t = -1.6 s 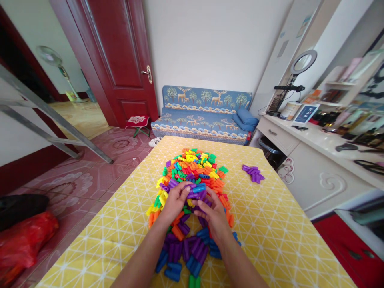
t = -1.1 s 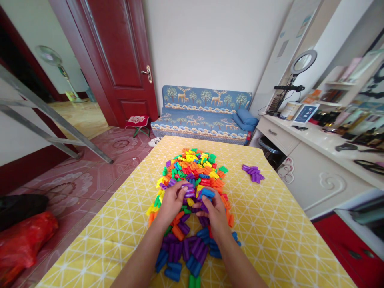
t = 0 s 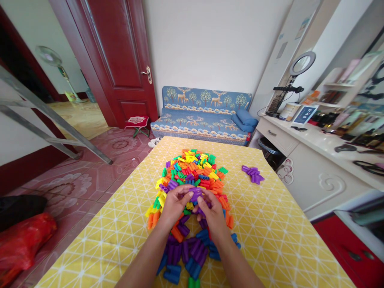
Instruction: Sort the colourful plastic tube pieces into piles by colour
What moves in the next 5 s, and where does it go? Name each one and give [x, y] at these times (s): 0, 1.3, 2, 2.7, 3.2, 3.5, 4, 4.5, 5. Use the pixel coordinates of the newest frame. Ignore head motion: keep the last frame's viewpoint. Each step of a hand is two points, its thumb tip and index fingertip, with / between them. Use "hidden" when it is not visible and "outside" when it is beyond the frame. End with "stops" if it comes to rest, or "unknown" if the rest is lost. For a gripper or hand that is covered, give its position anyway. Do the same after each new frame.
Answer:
bunch of purple tube pieces: [197, 195] [250, 173] [249, 180] stops
bunch of purple tube pieces: hidden hidden hidden hidden hidden hidden [197, 235] [211, 209] [204, 206]
left hand: [194, 193]/[194, 188] [190, 200]/[191, 186] [185, 194]/[196, 183] [185, 202]/[190, 200] [189, 242]/[193, 227] [180, 225]/[193, 222] [190, 226]/[192, 226] [190, 196]/[192, 192] [193, 191]/[191, 185]
right hand: [199, 197]/[199, 190] [242, 177]/[255, 172] [213, 196]/[210, 188] [225, 220]/[222, 218] [208, 226]/[201, 221] [206, 263]/[190, 243] [198, 245]/[194, 234] [205, 205]/[207, 204] [198, 203]/[201, 207]

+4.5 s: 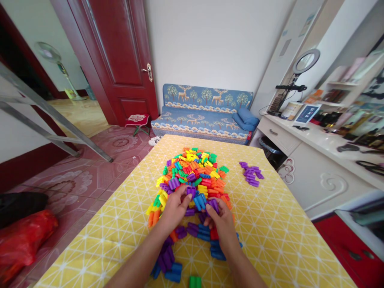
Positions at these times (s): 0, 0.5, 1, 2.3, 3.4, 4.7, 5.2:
bunch of purple tube pieces: [212, 207] [206, 204] [210, 209] [202, 197] [257, 176] [256, 180] [256, 180]
bunch of purple tube pieces: hidden hidden hidden hidden hidden [179, 186] [179, 194]
left hand: [192, 194]/[194, 190] [195, 189]/[193, 183] [188, 197]/[193, 190] [195, 188]/[197, 186] [185, 183]/[189, 179] [181, 183]/[187, 181] [174, 199]/[185, 195]
right hand: [207, 204]/[209, 203] [199, 202]/[203, 205] [209, 209]/[206, 205] [205, 193]/[204, 190] [256, 173]/[265, 173] [200, 220]/[193, 204] [202, 219]/[194, 202]

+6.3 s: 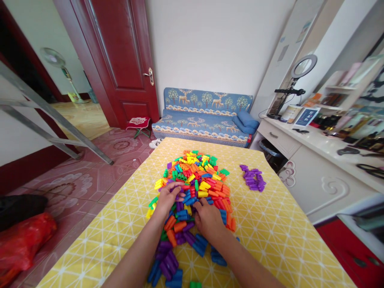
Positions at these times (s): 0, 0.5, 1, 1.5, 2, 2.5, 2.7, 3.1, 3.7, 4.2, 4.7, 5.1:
bunch of purple tube pieces: [175, 190] [175, 192] [176, 194] [197, 206] [206, 209] [282, 193] [280, 186] [256, 178] [256, 182] stops
bunch of purple tube pieces: hidden hidden hidden hidden hidden hidden hidden hidden hidden [178, 207] [180, 198] [171, 188]
left hand: [183, 187]/[184, 184] [184, 188]/[181, 183] [179, 188]/[180, 184] [194, 191]/[201, 190] [209, 192]/[214, 193] [172, 186]/[178, 185] [172, 186]/[178, 186] [173, 187]/[179, 187] [178, 195]/[181, 193] [176, 213]/[188, 205] [180, 200]/[185, 198] [170, 192]/[174, 189]
right hand: [199, 213]/[194, 208] [198, 216]/[193, 209] [203, 197]/[203, 190] [201, 190]/[201, 185] [207, 192]/[206, 191] [284, 188]/[286, 187] [274, 183]/[280, 182] [254, 173]/[257, 171] [224, 189]/[221, 182] [197, 202]/[191, 189] [194, 200]/[190, 189] [196, 198]/[198, 199]

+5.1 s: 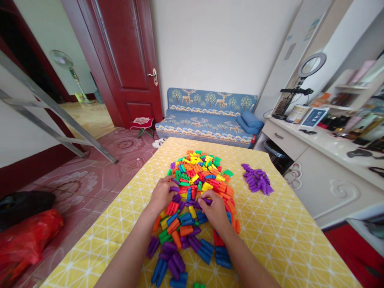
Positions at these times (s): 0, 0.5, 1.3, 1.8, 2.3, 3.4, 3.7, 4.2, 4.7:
bunch of purple tube pieces: [175, 188] [184, 185] [260, 189] [262, 184] [261, 181] [263, 185] stops
left hand: [173, 192]/[178, 189] [186, 191]/[186, 186] [202, 201]/[206, 182] [180, 191]/[180, 182] [179, 192]/[182, 185] [178, 202]/[184, 199] [181, 210]/[183, 200] [184, 206]/[183, 201] [183, 196]/[178, 190]
right hand: [200, 199]/[202, 199] [199, 193]/[197, 190] [259, 185]/[259, 182] [263, 180]/[270, 179] [253, 180]/[262, 176] [202, 201]/[197, 201] [200, 204]/[197, 201] [206, 207]/[199, 213] [193, 253]/[189, 227]

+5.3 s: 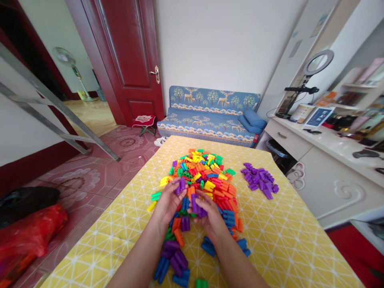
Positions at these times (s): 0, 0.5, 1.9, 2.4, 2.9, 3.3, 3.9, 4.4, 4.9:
bunch of purple tube pieces: [199, 207] [195, 207] [229, 198] [284, 196] [274, 186] [268, 179] hidden hidden hidden
pile of purple tube pieces: [260, 179] [260, 179] [260, 179] [260, 179] [260, 179] [261, 175] [259, 169] [264, 171] [265, 173]
left hand: [182, 184]/[180, 179] [191, 191]/[186, 188] [232, 224]/[232, 190] [178, 186]/[177, 175] [179, 188]/[178, 178] [179, 190]/[178, 179] [180, 190]/[179, 181] [181, 191]/[181, 182] [180, 191]/[182, 185]
right hand: [195, 199]/[197, 192] [192, 202]/[191, 196] unknown

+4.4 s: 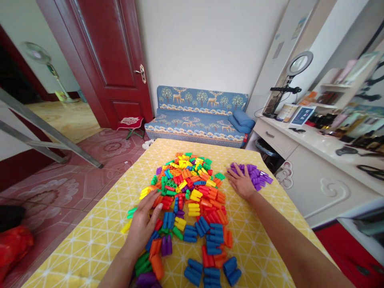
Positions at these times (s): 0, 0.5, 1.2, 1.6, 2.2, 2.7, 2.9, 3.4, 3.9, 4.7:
bunch of purple tube pieces: hidden hidden hidden hidden [120, 244] [137, 243] [140, 280] [143, 246] [151, 225] [206, 230]
bunch of purple tube pieces: hidden hidden hidden hidden [164, 267] outside [163, 286] [190, 211] [182, 214] [207, 234]
left hand: [161, 205]/[162, 194] [161, 206]/[163, 197] [162, 230]/[173, 219] [141, 235]/[146, 229] [123, 253]/[130, 233] [148, 251]/[145, 247] outside/[141, 272] [150, 256]/[148, 249] [147, 215]/[155, 208] [213, 244]/[208, 204]
right hand: [232, 181]/[225, 174] [227, 175]/[227, 168] [176, 221]/[170, 214] [178, 226]/[176, 218] [163, 275]/[158, 258] outside outside/[156, 285] [181, 216]/[185, 214] [173, 218]/[175, 213] [222, 206]/[209, 202]

